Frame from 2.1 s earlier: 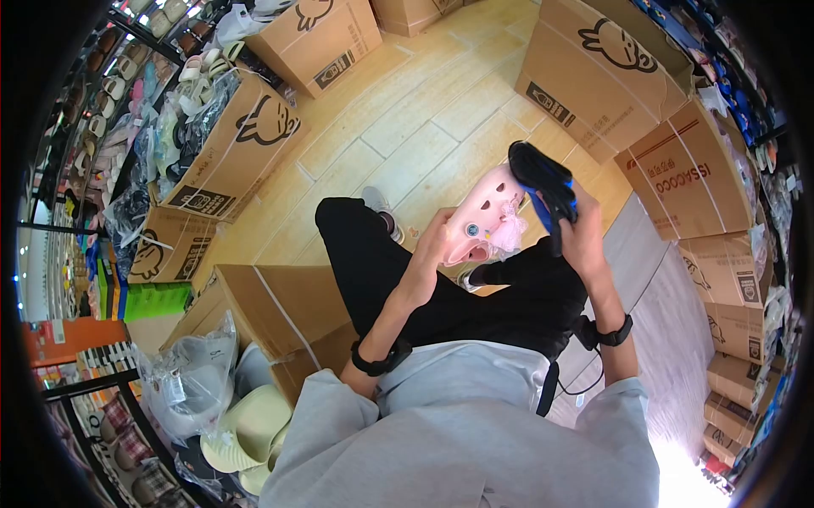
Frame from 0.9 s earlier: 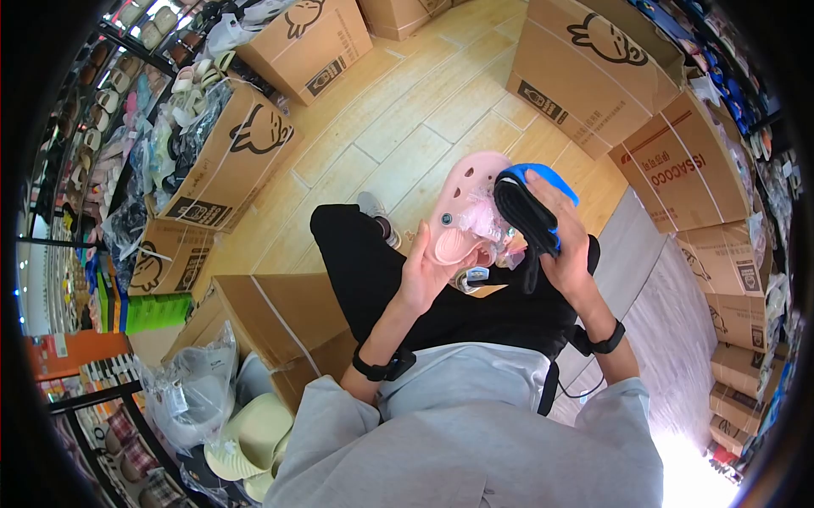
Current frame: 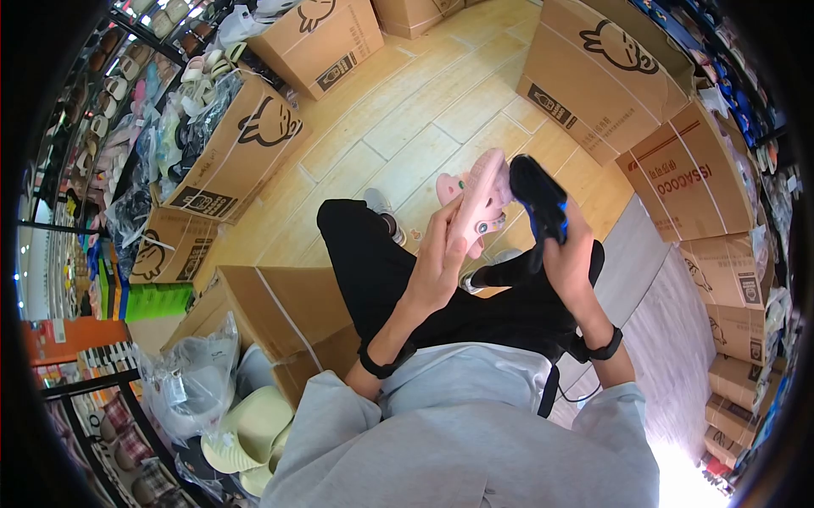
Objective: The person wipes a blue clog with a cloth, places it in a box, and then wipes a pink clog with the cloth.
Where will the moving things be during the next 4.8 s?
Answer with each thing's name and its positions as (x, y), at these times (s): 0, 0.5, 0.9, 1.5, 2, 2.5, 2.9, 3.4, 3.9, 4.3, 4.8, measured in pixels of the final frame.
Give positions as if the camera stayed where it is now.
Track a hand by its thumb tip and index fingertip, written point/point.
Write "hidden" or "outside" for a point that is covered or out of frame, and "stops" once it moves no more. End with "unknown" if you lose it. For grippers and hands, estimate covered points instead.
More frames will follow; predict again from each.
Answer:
blue and black cloth: (541, 201) (532, 210) (551, 196) (536, 219) (535, 218) (532, 217) (552, 200) (556, 200) (537, 214) (560, 197) (559, 199)
left hand: (462, 235)/(461, 200) (462, 230)/(474, 208) (460, 230)/(473, 210) (430, 215)/(474, 211) (423, 209)/(472, 207) (426, 208)/(477, 212) (426, 208)/(473, 208) (431, 209)/(474, 206) (429, 208)/(470, 205) (436, 211)/(475, 207) (435, 209)/(478, 208)
right hand: (551, 232)/(543, 179) (528, 236)/(510, 210) (549, 211)/(541, 174) (536, 246)/(520, 226) (525, 243)/(530, 208) (524, 243)/(519, 213) (547, 218)/(539, 186) (547, 219)/(537, 191) (534, 239)/(520, 217) (555, 210)/(549, 178) (555, 218)/(550, 183)

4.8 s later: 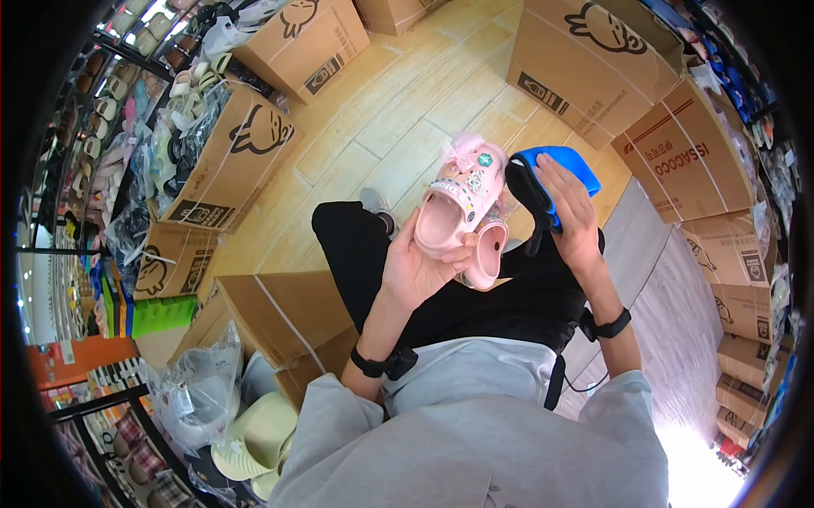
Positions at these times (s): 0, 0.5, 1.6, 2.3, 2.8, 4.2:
pair of pink clogs with charms: (462, 201) (465, 206) (464, 202) (494, 210) (488, 212) (476, 204)
blue and black cloth: (549, 187) (540, 193) (542, 194) (557, 185) (541, 171) (552, 177)
left hand: (422, 206)/(466, 203) (429, 209)/(472, 206) (420, 208)/(466, 205) (448, 232)/(475, 215) (457, 228)/(472, 214) (435, 220)/(458, 204)
right hand: (547, 207)/(538, 171) (539, 213)/(528, 185) (545, 212)/(536, 177) (560, 181)/(555, 170) (539, 188)/(535, 160) (554, 191)/(549, 151)

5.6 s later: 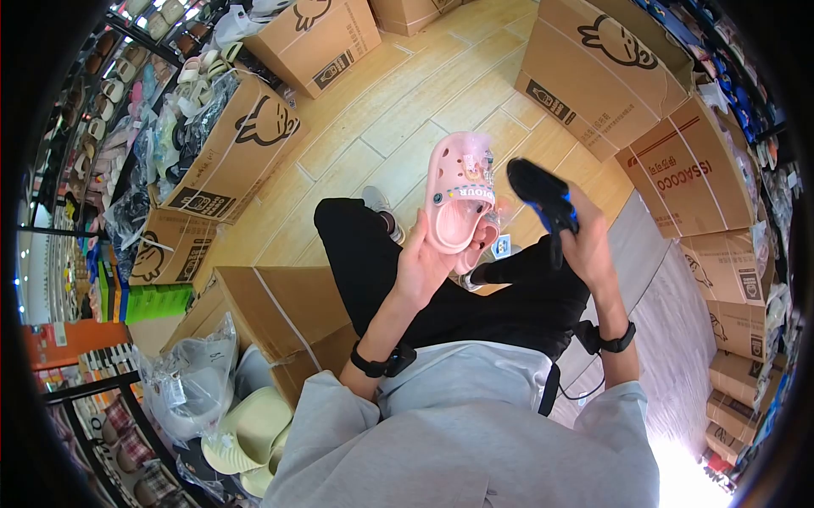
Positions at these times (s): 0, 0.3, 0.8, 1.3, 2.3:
pair of pink clogs with charms: (460, 194) (458, 189) (457, 190) (466, 178) (466, 190)
blue and black cloth: (543, 198) (534, 211) (529, 209) (515, 220) (534, 201)
left hand: (420, 210)/(466, 202) (428, 215)/(453, 191) (452, 230)/(460, 197) (465, 235)/(465, 201) (450, 227)/(458, 194)
right hand: (558, 222)/(549, 176) (543, 231)/(535, 183) (531, 229)/(518, 192) (513, 247)/(495, 215) (560, 227)/(544, 191)

